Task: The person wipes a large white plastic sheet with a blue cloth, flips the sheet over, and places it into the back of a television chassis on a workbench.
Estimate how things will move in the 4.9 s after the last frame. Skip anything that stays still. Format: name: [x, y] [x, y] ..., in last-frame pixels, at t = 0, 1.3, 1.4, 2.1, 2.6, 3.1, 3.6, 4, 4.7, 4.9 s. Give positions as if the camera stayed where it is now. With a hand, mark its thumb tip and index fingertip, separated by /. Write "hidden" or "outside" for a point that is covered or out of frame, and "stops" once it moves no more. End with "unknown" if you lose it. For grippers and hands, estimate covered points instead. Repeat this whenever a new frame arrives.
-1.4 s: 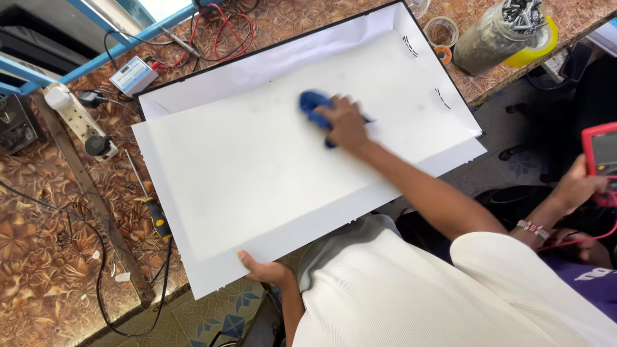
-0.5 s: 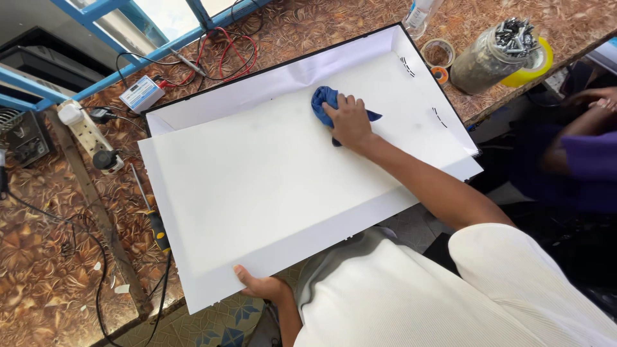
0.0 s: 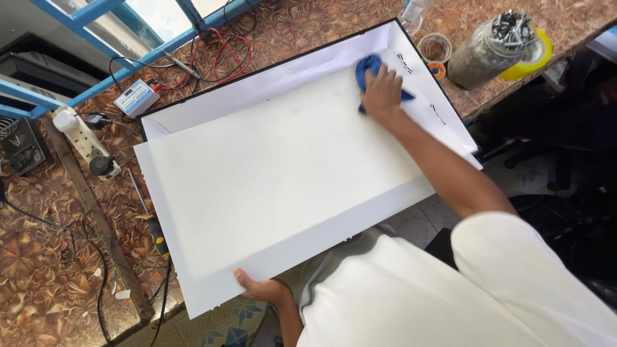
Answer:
large white plastic sheet: [296, 181] [291, 170] [289, 168] [283, 168] [281, 163] [283, 164] [289, 163] [284, 172] [280, 169] [279, 169]
blue cloth: [372, 77] [382, 135] [408, 116] [406, 145] [392, 153] [391, 154] [411, 135] [335, 247] [437, 165] [414, 159]
left hand: [239, 278]/[236, 293] [239, 279]/[236, 285] [242, 278]/[237, 283] [240, 276]/[234, 279] [235, 273]/[227, 275] [228, 271]/[222, 273] [231, 271]/[226, 275] [237, 272]/[231, 276] [235, 275]/[226, 285] [235, 273]/[229, 275]
right hand: [361, 97]/[370, 80] [388, 158]/[377, 137] [409, 140]/[404, 119] [414, 162]/[409, 149] [403, 176]/[394, 163] [402, 171]/[394, 158] [414, 160]/[409, 145] [347, 267]/[337, 259] [445, 170]/[440, 171] [426, 177]/[410, 167]

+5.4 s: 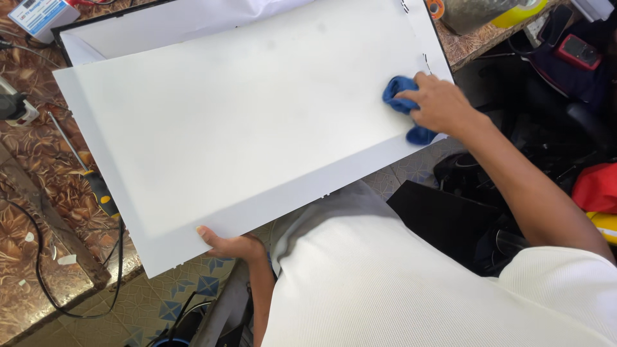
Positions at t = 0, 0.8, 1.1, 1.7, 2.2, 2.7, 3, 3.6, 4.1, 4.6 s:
large white plastic sheet: [251, 114] [256, 119] [250, 117] [249, 127] [252, 126] [259, 123] [256, 125] [260, 119] [270, 117] [278, 112]
blue cloth: [407, 102] [393, 122] [390, 118] [383, 138] [454, 164] [384, 134] [386, 132] [364, 173] [389, 72] [313, 53]
left hand: [194, 229]/[190, 233] [202, 233]/[193, 235] [198, 229]/[191, 234] [203, 233]/[201, 235] [205, 234]/[198, 241] [212, 235]/[205, 231] [208, 233]/[204, 234] [199, 232]/[193, 233] [204, 236]/[193, 235] [205, 233]/[201, 231]
right hand: [416, 114]/[400, 105] [399, 125]/[395, 118] [397, 125]/[390, 119] [396, 147]/[387, 143] [464, 170]/[440, 160] [400, 148]/[375, 134] [397, 146]/[382, 130] [377, 180]/[357, 173] [393, 57]/[384, 37] [303, 71]/[297, 53]

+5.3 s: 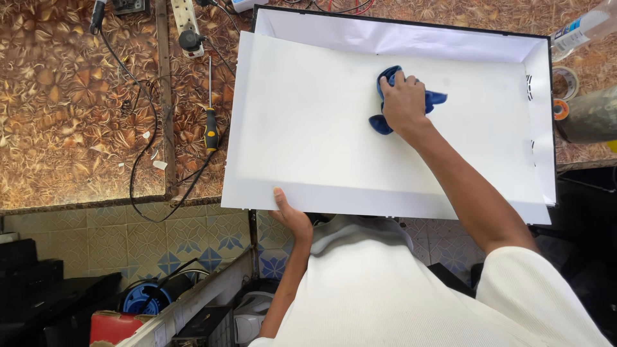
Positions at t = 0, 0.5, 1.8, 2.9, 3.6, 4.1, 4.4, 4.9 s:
large white plastic sheet: [386, 133] [387, 134] [386, 143] [383, 139] [370, 144] stops
blue cloth: [395, 94] [390, 102] [277, 132] [397, 69] [489, 80] [490, 79] [373, 56] [477, 53]
left hand: [277, 194]/[274, 191] [279, 195]/[278, 192] [278, 194]/[273, 189] [276, 198]/[270, 196] [277, 203]/[262, 195] stops
right hand: [393, 105]/[385, 88] [370, 111]/[371, 96] [275, 134]/[254, 128] [390, 76]/[389, 61] [486, 80]/[487, 79] [489, 76]/[494, 70] [371, 71]/[359, 61] [467, 72]/[467, 57]

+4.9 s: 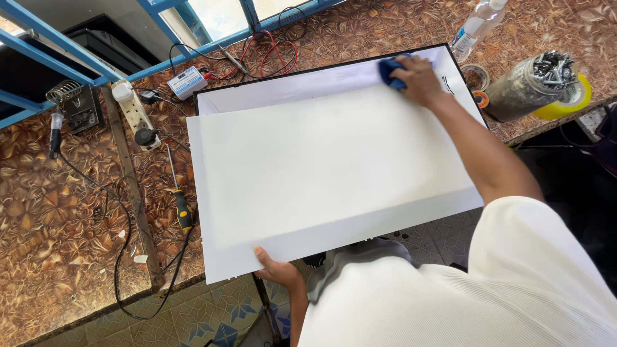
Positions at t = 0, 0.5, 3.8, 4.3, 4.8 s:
large white plastic sheet: [334, 172] [332, 175] hidden hidden outside
blue cloth: [393, 72] [445, 92] [406, 5] [405, 21] [400, 20]
left hand: [257, 255]/[245, 252] [258, 254]/[255, 268] unknown
right hand: [392, 89]/[387, 78] [439, 101]/[439, 93] outside [422, 6]/[396, 1] outside/[384, 8]

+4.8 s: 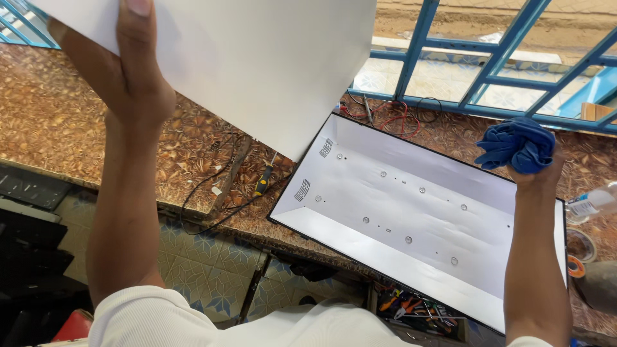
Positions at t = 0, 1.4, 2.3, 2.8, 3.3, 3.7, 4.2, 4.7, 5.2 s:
large white plastic sheet: [236, 48] [337, 218] [331, 220] [338, 218] [340, 221] [332, 220] [331, 215] [340, 216] [339, 215]
blue cloth: [518, 146] [358, 142] [275, 212] [279, 188] [281, 181] [281, 222] [324, 169] [321, 159] [336, 168]
left hand: [143, 14]/outside [240, 246]/[241, 251] [254, 264]/[252, 258] [264, 264]/[260, 257] [272, 265]/[271, 260] [265, 261]/[261, 255] [260, 259]/[255, 254] [260, 260]/[259, 255] [261, 257]/[261, 253]
right hand: [537, 137]/[509, 131] [354, 120]/[341, 117] [277, 220]/[265, 216] [275, 188]/[267, 180] [280, 181]/[273, 171] [284, 229]/[268, 217] [325, 171]/[324, 162] [317, 154]/[316, 147] [337, 164]/[339, 157]

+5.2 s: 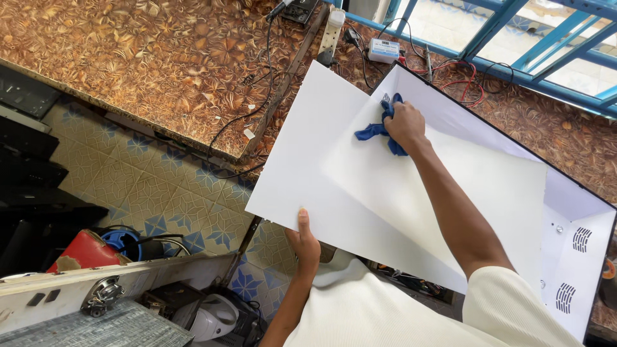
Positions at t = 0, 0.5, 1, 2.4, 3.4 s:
large white plastic sheet: [397, 183] [398, 184] [402, 189] [410, 195] [416, 194]
blue cloth: [387, 126] [361, 123] [368, 123] [330, 131] [212, 88]
left hand: [304, 215]/[301, 209] [306, 215]/[304, 209] [307, 214]/[310, 210] [310, 213]/[305, 201] [317, 214]/[302, 197]
right hand: [390, 122]/[392, 114] [354, 115]/[354, 105] [371, 122]/[364, 113] [323, 117]/[322, 110] [239, 85]/[229, 66]

